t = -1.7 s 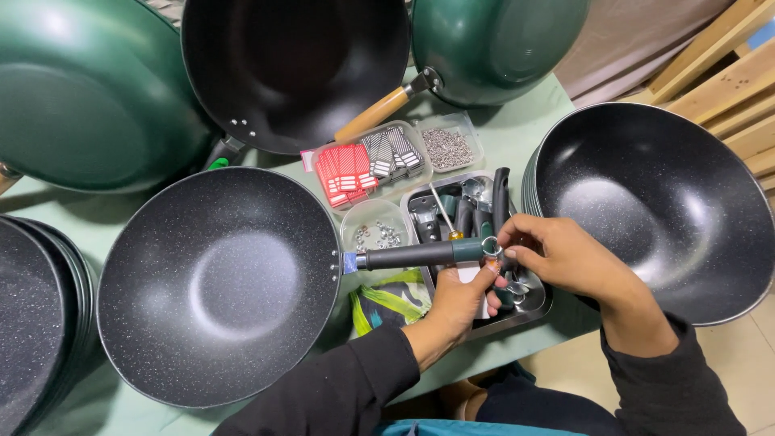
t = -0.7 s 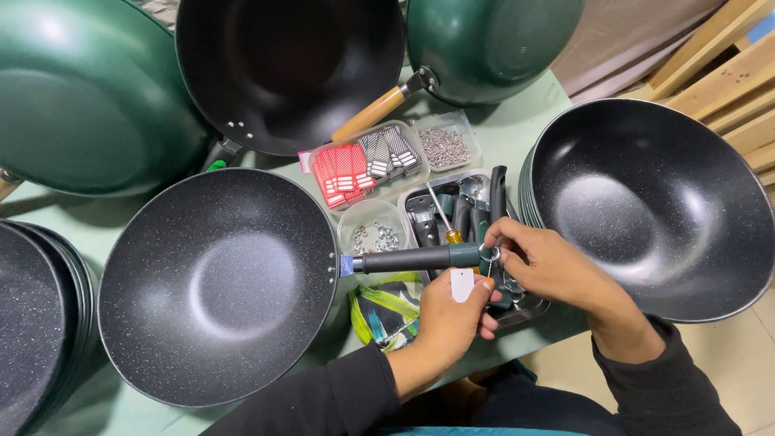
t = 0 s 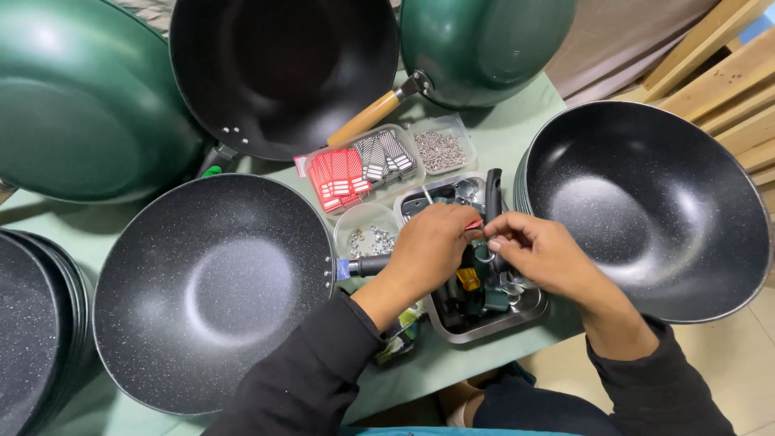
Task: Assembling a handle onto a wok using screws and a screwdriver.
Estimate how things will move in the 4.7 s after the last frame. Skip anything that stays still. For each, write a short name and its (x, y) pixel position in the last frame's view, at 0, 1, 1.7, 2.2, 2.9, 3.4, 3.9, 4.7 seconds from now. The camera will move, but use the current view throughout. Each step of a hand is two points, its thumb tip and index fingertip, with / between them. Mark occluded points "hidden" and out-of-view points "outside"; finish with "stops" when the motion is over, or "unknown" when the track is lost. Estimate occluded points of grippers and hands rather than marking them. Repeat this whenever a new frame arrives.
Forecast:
red and white hang tag: (473, 225) hidden (441, 198) (452, 192) (454, 190) (459, 189) (457, 196) (459, 201)
left hand: (476, 231)/(468, 231) (469, 200)/(463, 212) (456, 212)/(456, 194) (454, 191)/(460, 189) (451, 189)/(457, 194) (455, 193)/(461, 187) (450, 190)/(459, 183) (459, 193)/(462, 188)
right hand: (496, 247)/(487, 240) (474, 217)/(471, 210) (462, 213)/(455, 210) (475, 200)/(470, 197) (473, 195)/(470, 192) stops

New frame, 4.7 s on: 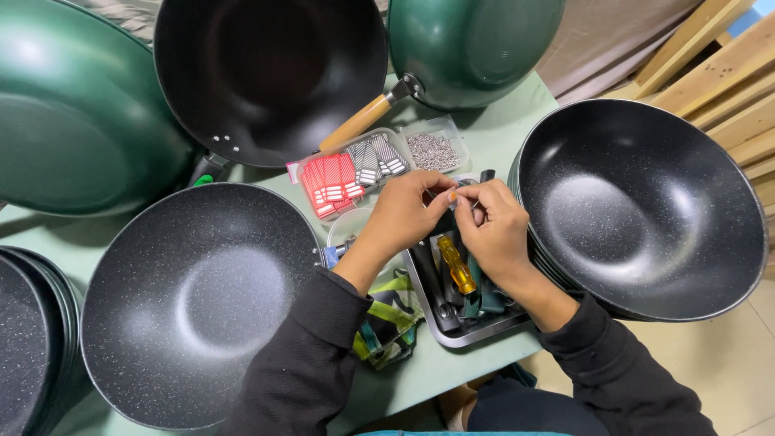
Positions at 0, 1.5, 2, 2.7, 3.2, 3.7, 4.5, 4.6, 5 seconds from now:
red and white hang tag: (453, 200) (465, 218) (453, 234) (464, 242) (476, 235) (459, 244) (440, 204) (438, 205) hidden
left hand: (452, 192)/(455, 187) (451, 194)/(461, 174) (450, 204)/(462, 194) (458, 213)/(467, 210) (455, 199)/(460, 207) (453, 212)/(460, 210) (457, 199)/(460, 197) (454, 197)/(462, 189) (457, 198)/(461, 185)
right hand: (463, 195)/(460, 192) (461, 201)/(465, 187) (477, 220)/(468, 204) (475, 219)/(470, 198) (476, 203)/(470, 196) (478, 211)/(472, 206) (468, 203)/(469, 198) (467, 204)/(466, 198) (464, 200)/(463, 197)

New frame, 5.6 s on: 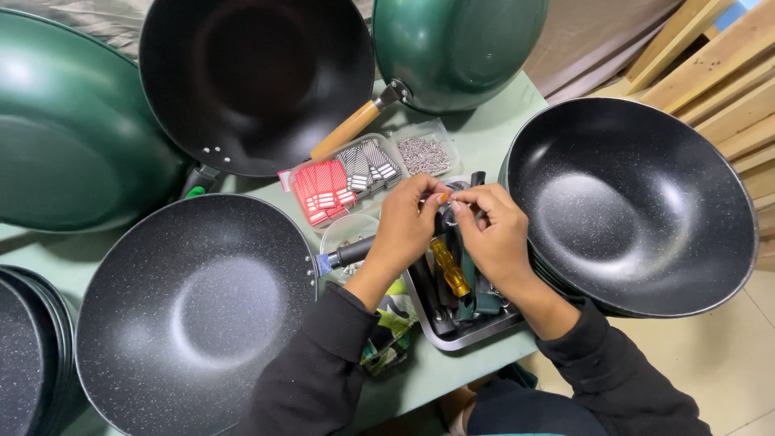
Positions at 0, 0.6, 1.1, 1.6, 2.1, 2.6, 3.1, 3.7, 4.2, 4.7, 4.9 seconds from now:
left hand: (443, 193)/(447, 193) (449, 196)/(454, 194) (447, 199)/(449, 186) (448, 201)/(449, 185) (446, 200)/(445, 183) (447, 208)/(449, 182) (446, 206)/(449, 180) stops

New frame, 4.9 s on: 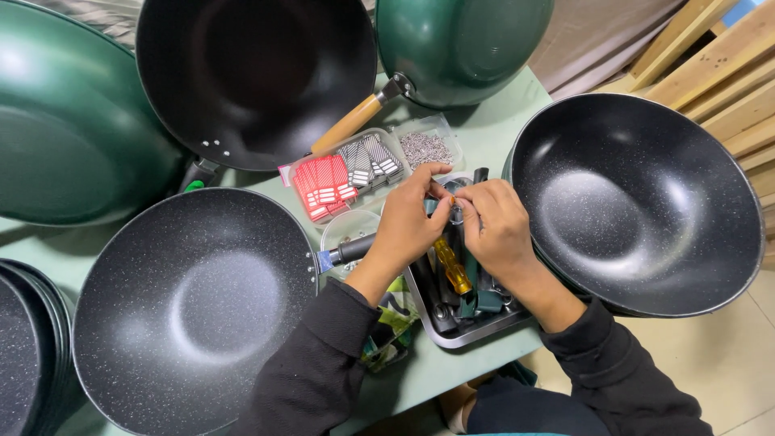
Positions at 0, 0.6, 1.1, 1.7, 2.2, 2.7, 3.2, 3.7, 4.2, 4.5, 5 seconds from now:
red and white hang tag: hidden hidden (432, 205) (447, 196) (460, 194) (481, 183) (501, 212) (480, 276) (466, 270) (458, 267) (446, 261)
left hand: (449, 202)/(451, 171) (449, 206)/(457, 172) (449, 207)/(453, 171) (453, 202)/(463, 186) (447, 186)/(452, 193) (463, 195)/(470, 161) (472, 190)/(483, 186) (462, 216)/(466, 204) (429, 267)/(430, 270) (434, 280)/(424, 248) (432, 280)/(431, 285)
right hand: (458, 196)/(457, 194) (462, 198)/(462, 201) (459, 196)/(460, 205) (468, 193)/(464, 196) (472, 198)/(463, 197) (483, 193)/(485, 189) (517, 191)/(508, 184) (486, 283)/(480, 281) (469, 278)/(465, 278) (453, 243)/(455, 222) (459, 246)/(453, 251)

